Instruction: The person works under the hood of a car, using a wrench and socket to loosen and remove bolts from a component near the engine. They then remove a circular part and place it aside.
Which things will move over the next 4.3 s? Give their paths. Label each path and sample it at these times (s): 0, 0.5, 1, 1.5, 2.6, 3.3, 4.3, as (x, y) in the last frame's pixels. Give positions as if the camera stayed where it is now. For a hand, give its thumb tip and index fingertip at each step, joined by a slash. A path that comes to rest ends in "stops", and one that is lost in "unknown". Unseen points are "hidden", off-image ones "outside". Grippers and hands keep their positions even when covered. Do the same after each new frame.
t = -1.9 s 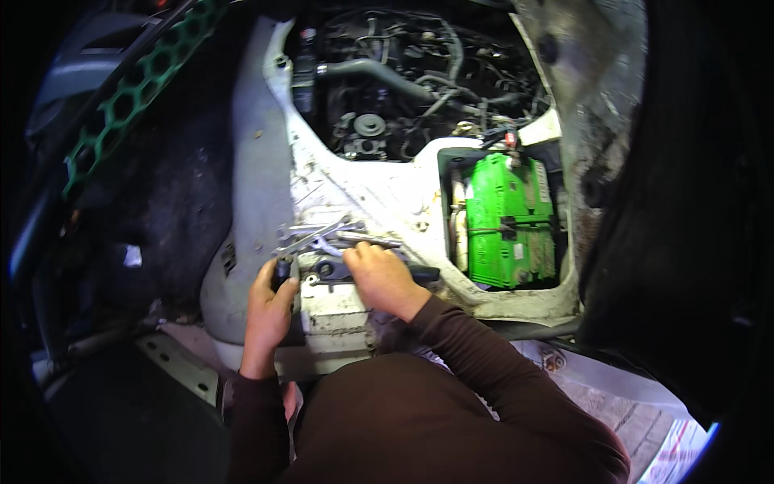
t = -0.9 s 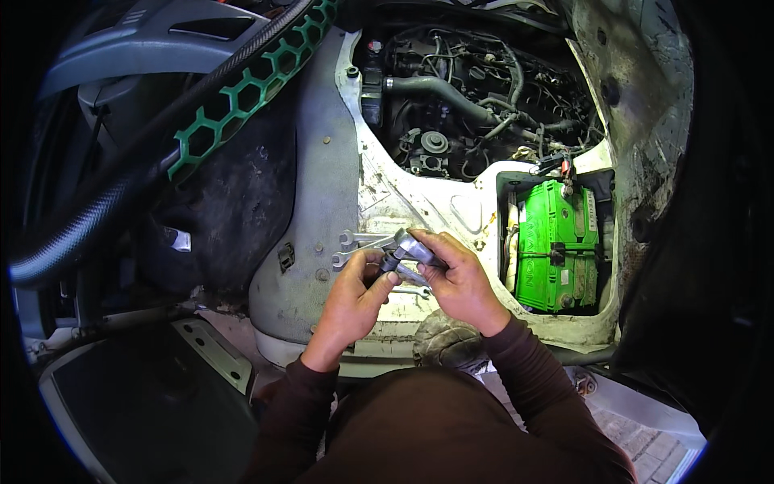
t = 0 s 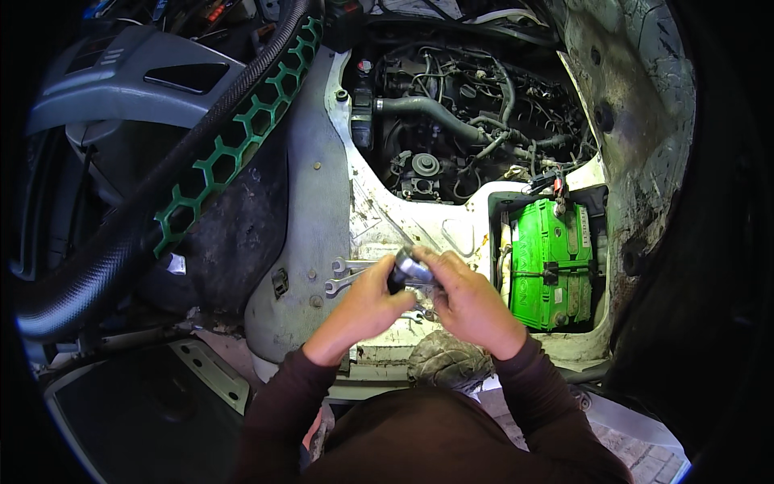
chrome ratchet wrench with dark handle: (440, 281) (472, 154) (468, 160) (472, 166) (501, 197) (473, 148) (451, 157)
long black socket extension: (394, 283) (416, 167) (414, 169) (408, 166) hidden hidden hidden
left hand: (412, 285)/(409, 273) (425, 135)/(428, 137) (416, 122)/(420, 140) (411, 126)/(420, 133) (469, 159)/(464, 164) (422, 130)/(429, 139) (411, 130)/(421, 137)
right hand: (440, 292)/(422, 247) (487, 173)/(489, 162) (477, 176)/(480, 167) (477, 173)/(481, 171) (502, 199)/(503, 199) (484, 156)/(483, 149) (458, 163)/(460, 162)

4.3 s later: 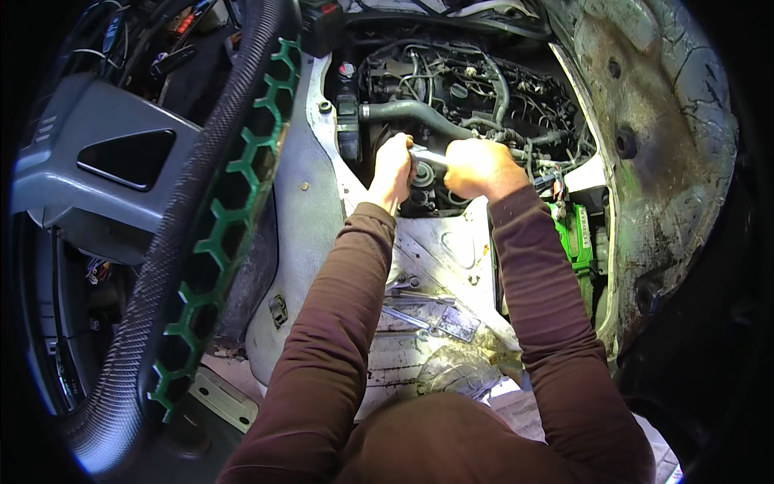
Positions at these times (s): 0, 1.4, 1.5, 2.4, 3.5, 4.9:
chrome ratchet wrench with dark handle: (450, 163) (484, 152) (488, 165) (477, 169) (522, 194) (480, 178)
left hand: (406, 136)/(417, 142) (444, 121)/(454, 135) (450, 133)/(459, 146) (446, 135)/(462, 146) (477, 148)/(468, 151) (446, 138)/(454, 148)
right hand: (458, 171)/(459, 169) (491, 163)/(491, 157) (494, 176)/(494, 171) (472, 189)/(474, 184) (538, 201)/(539, 191) (477, 188)/(479, 183)

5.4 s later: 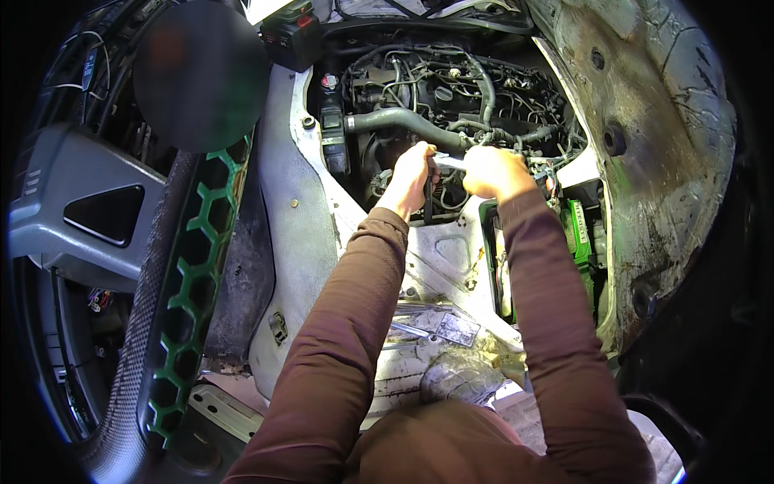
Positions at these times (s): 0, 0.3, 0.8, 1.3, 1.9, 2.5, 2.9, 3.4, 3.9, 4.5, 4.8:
chrome ratchet wrench with dark handle: (474, 167) (468, 174) (468, 183) (474, 172) (483, 162) (474, 181) (476, 178) (476, 182) (475, 167) (484, 158) (490, 168)
right hand: (472, 179)/(471, 175) (459, 176)/(462, 173) (445, 176)/(449, 176) (459, 173)/(461, 167) (469, 160)/(468, 157) (451, 172)/(455, 168) (455, 167)/(460, 162) (451, 170)/(458, 166) (456, 170)/(457, 166) (467, 159)/(466, 156) (466, 168)/(468, 164)

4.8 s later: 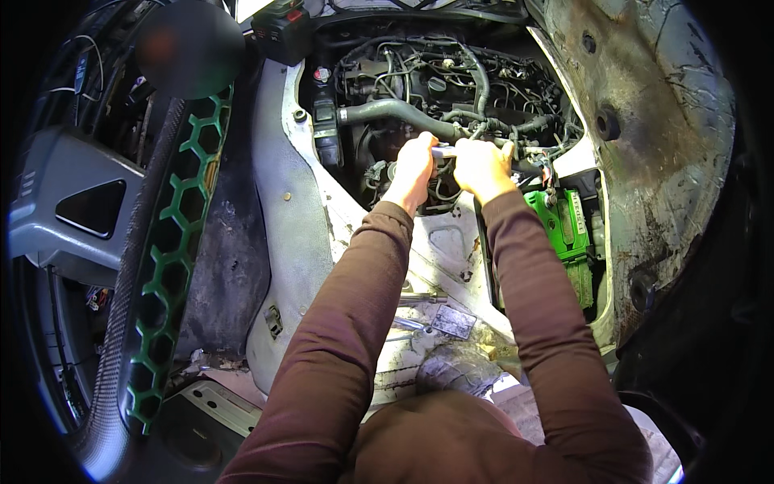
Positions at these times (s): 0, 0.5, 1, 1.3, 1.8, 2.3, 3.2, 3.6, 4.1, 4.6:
chrome ratchet wrench with dark handle: (481, 157) (474, 136) (416, 317) (411, 334) (415, 335) (415, 335) (415, 335) (415, 335) (415, 335) (409, 339)
long black socket extension: (423, 180) (416, 175) (370, 318) (351, 383) (357, 368) stops
left hand: (428, 137)/(435, 145) (418, 120)/(427, 133) (376, 315)/(367, 279) (364, 336)/(351, 309) (298, 246)/(267, 230) (292, 248)/(264, 231) (294, 247)/(264, 231) stops
right hand: (457, 157)/(459, 154) (466, 139)/(465, 136) (421, 325)/(419, 311) (422, 322)/(422, 312) (411, 206)/(423, 198) (409, 208)/(418, 200) (409, 209)/(416, 207) (407, 210)/(420, 206) (412, 201)/(417, 196) (390, 333)/(378, 315)

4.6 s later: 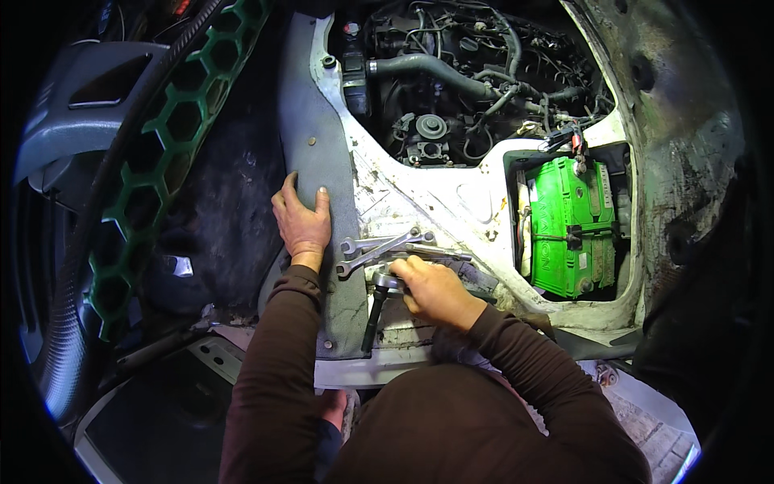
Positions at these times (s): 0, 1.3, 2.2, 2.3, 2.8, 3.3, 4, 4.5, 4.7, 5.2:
chrome ratchet wrench with dark handle: (429, 296) (508, 108) (497, 106) (498, 109) (505, 111) (510, 115) (494, 98) (496, 102) (498, 111) (495, 99)
long black socket extension: (373, 323) (450, 138) (447, 142) (447, 145) (448, 146) (452, 144) (447, 138) stops
right hand: (410, 289)/(399, 269) (458, 97)/(460, 98) (445, 113)/(455, 94) (430, 104)/(454, 97) (430, 102)/(448, 98) (445, 103)/(453, 104) (431, 104)/(442, 99) (439, 103)/(445, 100) (435, 107)/(445, 103) (428, 108)/(433, 101)

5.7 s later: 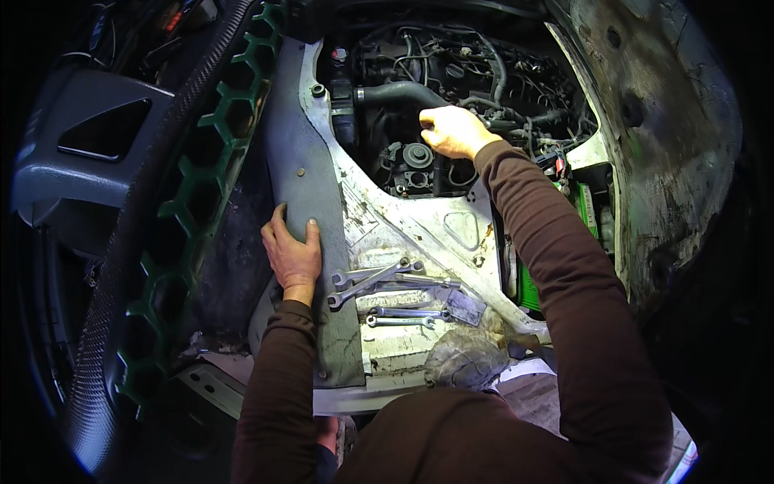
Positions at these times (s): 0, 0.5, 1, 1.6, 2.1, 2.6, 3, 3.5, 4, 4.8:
chrome ratchet wrench with dark handle: (474, 131) (468, 129) (439, 206) (434, 306) stops
long black socket extension: (438, 172) (435, 169) (375, 247) (368, 318) stops
right hand: (422, 135)/(427, 128) (421, 133)/(421, 123) (374, 189)/(396, 186) (418, 219)/(424, 218) (423, 192)/(437, 183) (428, 191)/(436, 185) (433, 188)/(435, 184) (422, 188)/(434, 184) (425, 193)/(432, 186) (428, 193)/(429, 190)

